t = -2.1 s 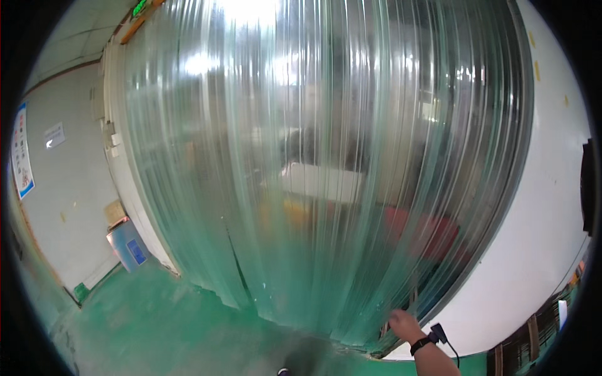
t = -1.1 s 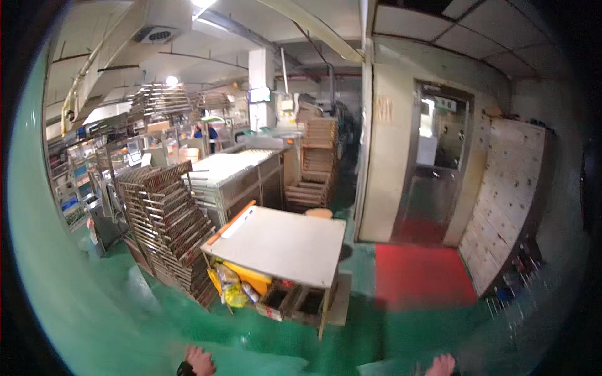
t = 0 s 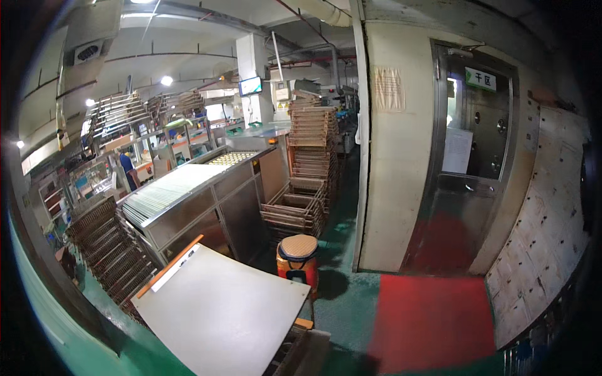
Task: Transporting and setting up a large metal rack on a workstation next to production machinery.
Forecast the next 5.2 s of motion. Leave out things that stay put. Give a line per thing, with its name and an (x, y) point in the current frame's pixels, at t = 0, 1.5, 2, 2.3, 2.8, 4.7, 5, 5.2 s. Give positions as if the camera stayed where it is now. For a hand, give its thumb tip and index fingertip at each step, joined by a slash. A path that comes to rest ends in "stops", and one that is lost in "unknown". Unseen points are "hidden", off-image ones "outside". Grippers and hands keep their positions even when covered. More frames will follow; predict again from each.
left hand: outside (355, 280)/(360, 285) (354, 281)/(356, 285) (365, 280)/(366, 285) (378, 316)/(376, 320) unknown
right hand: outside (382, 276)/(380, 278) (362, 284)/(362, 288) (365, 280)/(365, 280) (345, 291)/(342, 294) (199, 357)/(209, 355) (139, 365)/(143, 364) (126, 371)/(130, 372)

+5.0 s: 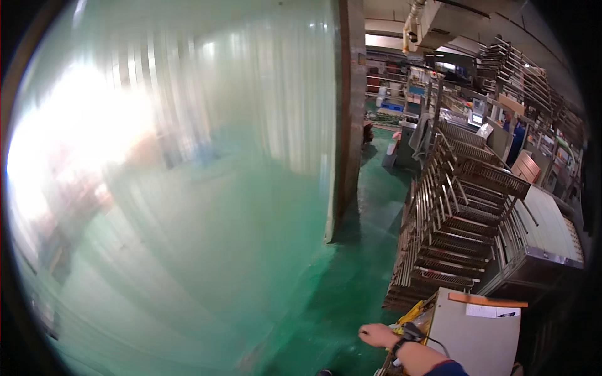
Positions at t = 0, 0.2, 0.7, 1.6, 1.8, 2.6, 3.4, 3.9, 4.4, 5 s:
right hand: (359, 337)/(360, 335) (334, 315)/(335, 315) (371, 281)/(374, 284) (378, 186)/(379, 189) (390, 189)/(392, 192) (386, 143)/(386, 146) (405, 129)/(405, 129) (407, 137)/(409, 140) (400, 123)/(401, 125) (401, 112)/(402, 114)

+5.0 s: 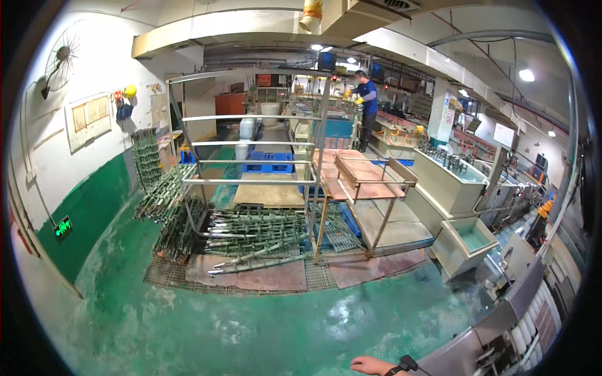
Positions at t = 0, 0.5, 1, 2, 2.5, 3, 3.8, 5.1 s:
slotted metal rack: (367, 197) (367, 197) (367, 197) (367, 197) (275, 230) (164, 300) (83, 322) hidden
left hand: outside (240, 332)/(234, 333) (272, 319)/(264, 324) outside outside outside outside unknown
right hand: (351, 366)/(351, 364) (375, 282)/(383, 276) (362, 204)/(369, 199) (314, 219)/(319, 216) (238, 228)/(243, 227) (139, 264)/(140, 270) (69, 297)/(70, 295) unknown

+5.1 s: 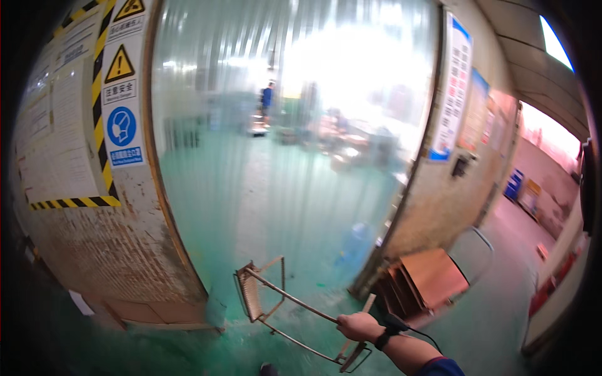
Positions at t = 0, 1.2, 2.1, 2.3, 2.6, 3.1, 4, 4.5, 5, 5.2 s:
slotted metal rack: (303, 315) (335, 179) (267, 168) (233, 162) (206, 161) (187, 164) (160, 159) (139, 148) (124, 145) (118, 144)
wide green translucent strip curtain: hidden (103, 136) (103, 136) (103, 136) (103, 136) (103, 136) (103, 136) (110, 123) (106, 124) (118, 113)
narrow translucent strip curtain: (287, 146) (207, 166) hidden hidden hidden hidden hidden hidden hidden hidden
left hand: outside (202, 239)/(197, 238) (200, 195)/(197, 199) (196, 191)/(193, 196) (184, 184)/(182, 189) (167, 179)/(164, 184) (135, 157)/(133, 159) (128, 138)/(127, 136) (102, 138)/(100, 135) (93, 144)/(91, 141)
right hand: (339, 329)/(344, 325) (349, 203)/(353, 206) (276, 181)/(278, 183) (246, 166)/(249, 169) (219, 156)/(222, 157) (200, 160)/(202, 161) (170, 154)/(172, 155) (145, 144)/(147, 145) (130, 141)/(132, 141) (125, 141)/(127, 142)

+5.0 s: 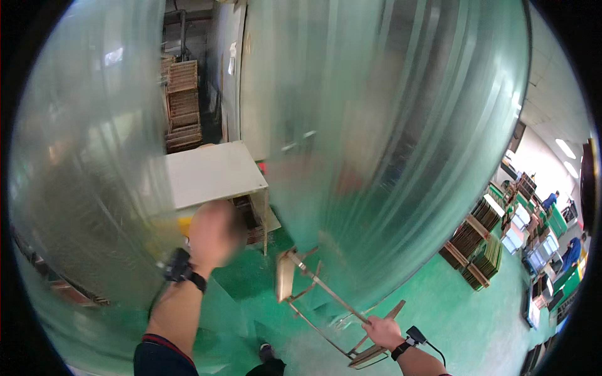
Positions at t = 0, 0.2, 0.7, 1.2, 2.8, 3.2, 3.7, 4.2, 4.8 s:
slotted metal rack: (331, 312) (326, 268) (360, 175) (347, 147) (200, 168) (202, 167) (203, 170) (205, 173) (199, 174)
wide green translucent strip curtain: (301, 160) (413, 170) (390, 149) hidden (183, 221) stops
left hand: (230, 236)/(225, 211) (190, 218)/(187, 199) (128, 251)/(121, 243) (162, 234)/(158, 236) (252, 132)/(243, 134) (234, 139)/(228, 146) (233, 142)/(231, 146) (236, 148)/(238, 154) (239, 149)/(240, 153)
right hand: (364, 326)/(371, 327) (356, 285)/(362, 288) (375, 187)/(374, 192) (357, 147)/(356, 149) (225, 138)/(223, 141) (209, 138)/(208, 143) (175, 146)/(168, 150) (180, 146)/(181, 150) (180, 135)/(183, 138)

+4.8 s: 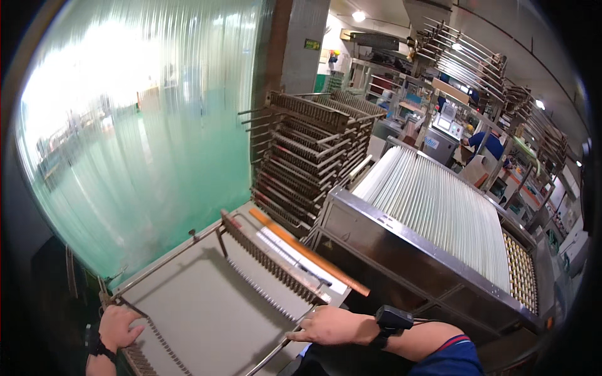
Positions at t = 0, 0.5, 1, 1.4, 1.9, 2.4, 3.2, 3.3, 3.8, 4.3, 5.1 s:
slotted metal rack: (212, 296) (206, 303) (213, 307) (214, 305) (215, 307) (206, 315) (208, 302) stops
left hand: (142, 330)/(137, 320) (180, 273)/(171, 259) (197, 236)/(193, 244) (193, 235)/(185, 244) (189, 234)/(184, 243) (183, 236)/(176, 241) (285, 340)/(268, 331) (290, 353)/(275, 346) outside (268, 349)/(261, 343) (259, 351)/(255, 342)
right hand: (307, 334)/(290, 334) (385, 244)/(384, 220) (395, 244)/(389, 218) (395, 244)/(389, 219) (395, 244)/(389, 218) (398, 245)/(390, 220) (396, 232)/(385, 211) (394, 230)/(385, 208) (354, 258)/(347, 248) (321, 280)/(317, 274) (346, 292)/(334, 283)

